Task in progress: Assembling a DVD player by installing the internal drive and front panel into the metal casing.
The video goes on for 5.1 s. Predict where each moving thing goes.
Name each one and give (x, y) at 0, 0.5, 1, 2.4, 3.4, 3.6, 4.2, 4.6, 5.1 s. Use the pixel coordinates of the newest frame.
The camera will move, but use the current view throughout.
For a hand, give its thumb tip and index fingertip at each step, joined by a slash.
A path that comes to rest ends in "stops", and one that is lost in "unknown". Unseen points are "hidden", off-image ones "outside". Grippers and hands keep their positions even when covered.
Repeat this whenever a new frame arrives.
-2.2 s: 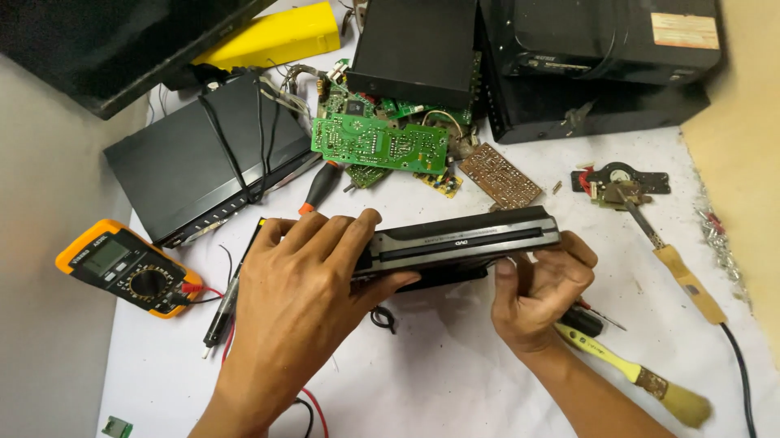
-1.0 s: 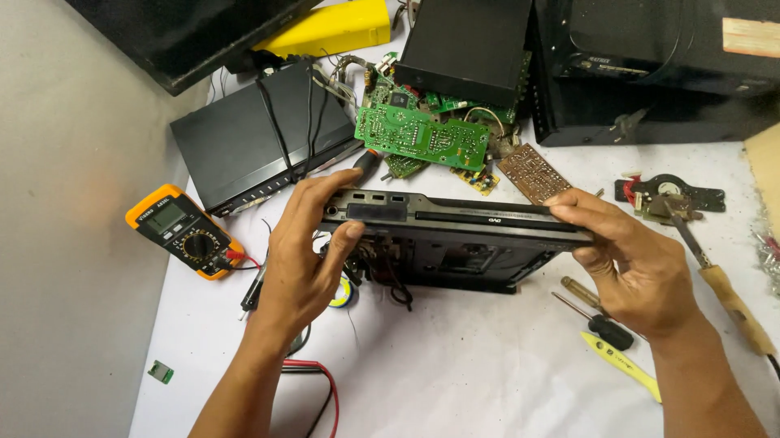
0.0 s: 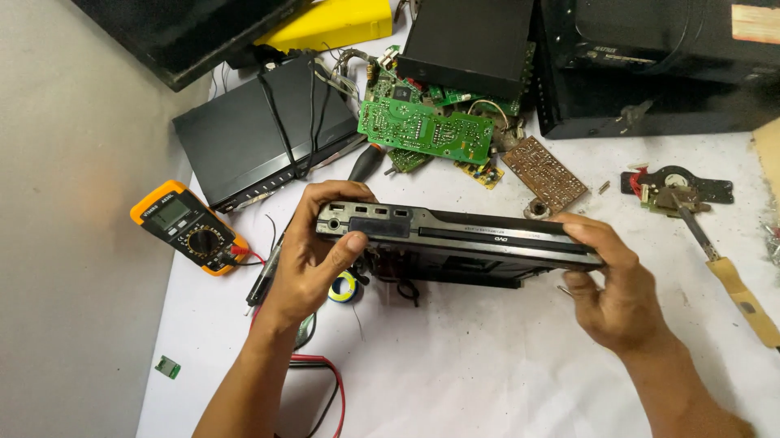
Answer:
small silver screw: hidden hidden hidden hidden hidden (602, 254) (554, 255) (498, 302) (496, 301)
left hand: (359, 234)/(360, 195) (351, 236)/(354, 201) (363, 239)/(354, 196) (391, 331)/(386, 274) (414, 326)/(394, 267) stops
right hand: (576, 276)/(576, 232) (525, 273)/(585, 239) (540, 273)/(548, 237) (512, 342)/(518, 312) (587, 282)/(585, 263) (613, 263)/(610, 249) (558, 256)/(556, 249) (498, 304)/(498, 301) (497, 299)/(501, 297)

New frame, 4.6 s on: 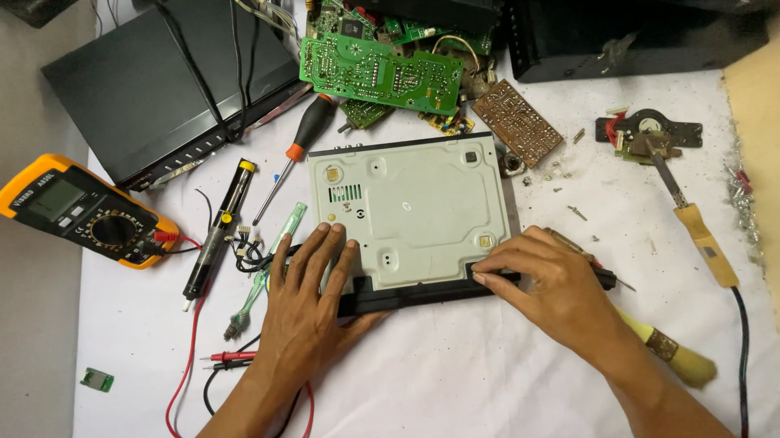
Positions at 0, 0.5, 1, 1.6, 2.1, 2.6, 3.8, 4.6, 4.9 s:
small silver screw: (596, 238) (596, 238) (596, 238) (596, 238) (596, 238) (596, 238) (350, 286) (356, 282) (357, 288)
left hand: (391, 304)/(354, 244) (390, 305)/(353, 245) (390, 305)/(354, 244) (390, 304)/(355, 244) (390, 304)/(355, 244) (389, 304)/(354, 244) (369, 312)/(347, 247) (370, 313)/(347, 246) (370, 321)/(349, 249)
right hand: (477, 276)/(476, 273) (475, 271)/(481, 269) (483, 268)/(487, 266) (477, 266)/(484, 261) (473, 264)/(483, 259) (619, 236)/(614, 225) (361, 285)/(358, 282) (406, 305)/(361, 279) (413, 305)/(371, 279)

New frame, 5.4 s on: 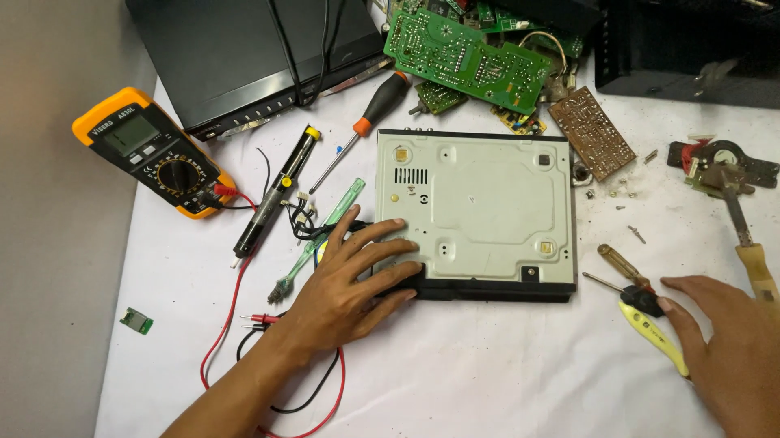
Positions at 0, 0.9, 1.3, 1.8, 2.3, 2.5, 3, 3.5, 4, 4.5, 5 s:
short black-handled screwdriver: (633, 296) (696, 295) (454, 272) (449, 262) (447, 269) (444, 272) (443, 271) (449, 267) (446, 270) (408, 290) (412, 296)
left hand: (415, 291)/(418, 267) (409, 271)/(412, 266) (408, 273)/(411, 267) (408, 273)/(411, 265) (405, 271)/(412, 264) (404, 271)/(411, 265) (404, 272)/(411, 265) (405, 271)/(411, 265) (404, 272)/(411, 265) (402, 275)/(409, 260) (413, 279)/(420, 272)
right hand: (666, 299)/(665, 279) (710, 307)/(719, 282) (457, 291)/(457, 255) (448, 278)/(448, 245) (446, 280)/(448, 252) (447, 284)/(448, 256) (447, 282)/(441, 255) (456, 278)/(454, 251) (447, 278)/(443, 250) (377, 308)/(411, 278) (386, 323)/(408, 260)

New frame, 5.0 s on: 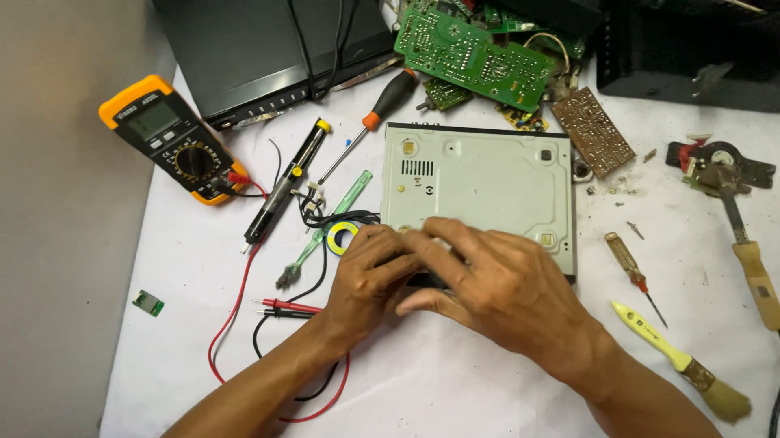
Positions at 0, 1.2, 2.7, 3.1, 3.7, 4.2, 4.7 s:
short black-handled screwdriver: (420, 277) hidden hidden (423, 264) (424, 245) (413, 260) (424, 256)
left hand: (420, 263)/(427, 257) (425, 272)/(412, 268) (402, 269)/(400, 273) (424, 269)/(415, 266) (424, 266)/(418, 253) (427, 269)/(418, 257) (413, 251)/(421, 257)
right hand: (395, 302)/(417, 241) (418, 279)/(431, 243) (454, 256)/(421, 244) (397, 291)/(449, 242) (414, 271)/(450, 238) (403, 276)/(445, 245) (419, 270)/(426, 233)

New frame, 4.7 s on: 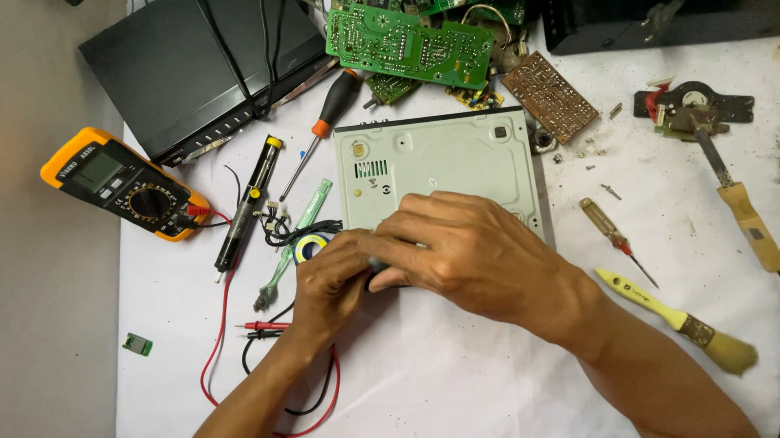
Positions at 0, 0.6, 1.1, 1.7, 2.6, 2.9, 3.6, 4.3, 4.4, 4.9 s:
small silver screw: (509, 244) (509, 244) (509, 244) (509, 244) (509, 244) (509, 244) (499, 240) (546, 252) (556, 255) (559, 268)
left hand: (374, 257)/(381, 262) (375, 256)/(386, 267) (382, 262)/(362, 282) (384, 267)/(379, 276) (368, 266)/(375, 280) (389, 274)/(387, 260) (375, 252)/(406, 245) (375, 253)/(394, 264) (373, 253)/(397, 264) (379, 255)/(405, 258)
right hand: (365, 281)/(362, 244) (393, 254)/(344, 251) (358, 289)/(371, 240) (337, 301)/(395, 253) (402, 269)/(370, 248) (347, 282)/(402, 252) (539, 240)/(501, 237) (545, 258)/(548, 245) (556, 262)/(559, 248) (560, 275)/(562, 259)

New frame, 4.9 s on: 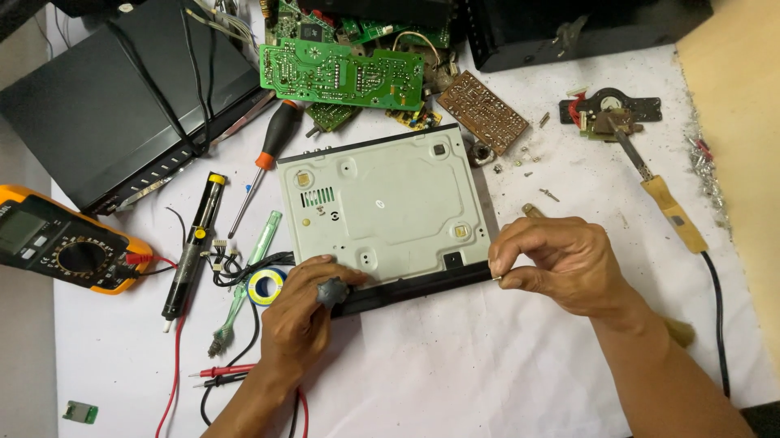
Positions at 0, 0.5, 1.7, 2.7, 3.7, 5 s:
small silver screw: (497, 279) (519, 207) hidden hidden hidden hidden
small dark metal screw: hidden hidden (524, 149) (521, 252) (446, 257) (447, 257)
right hand: (500, 284)/(501, 268) (523, 211)/(523, 202) (533, 155)/(531, 146) (525, 260)/(542, 237) (456, 250)/(450, 254) (458, 256)/(452, 257)

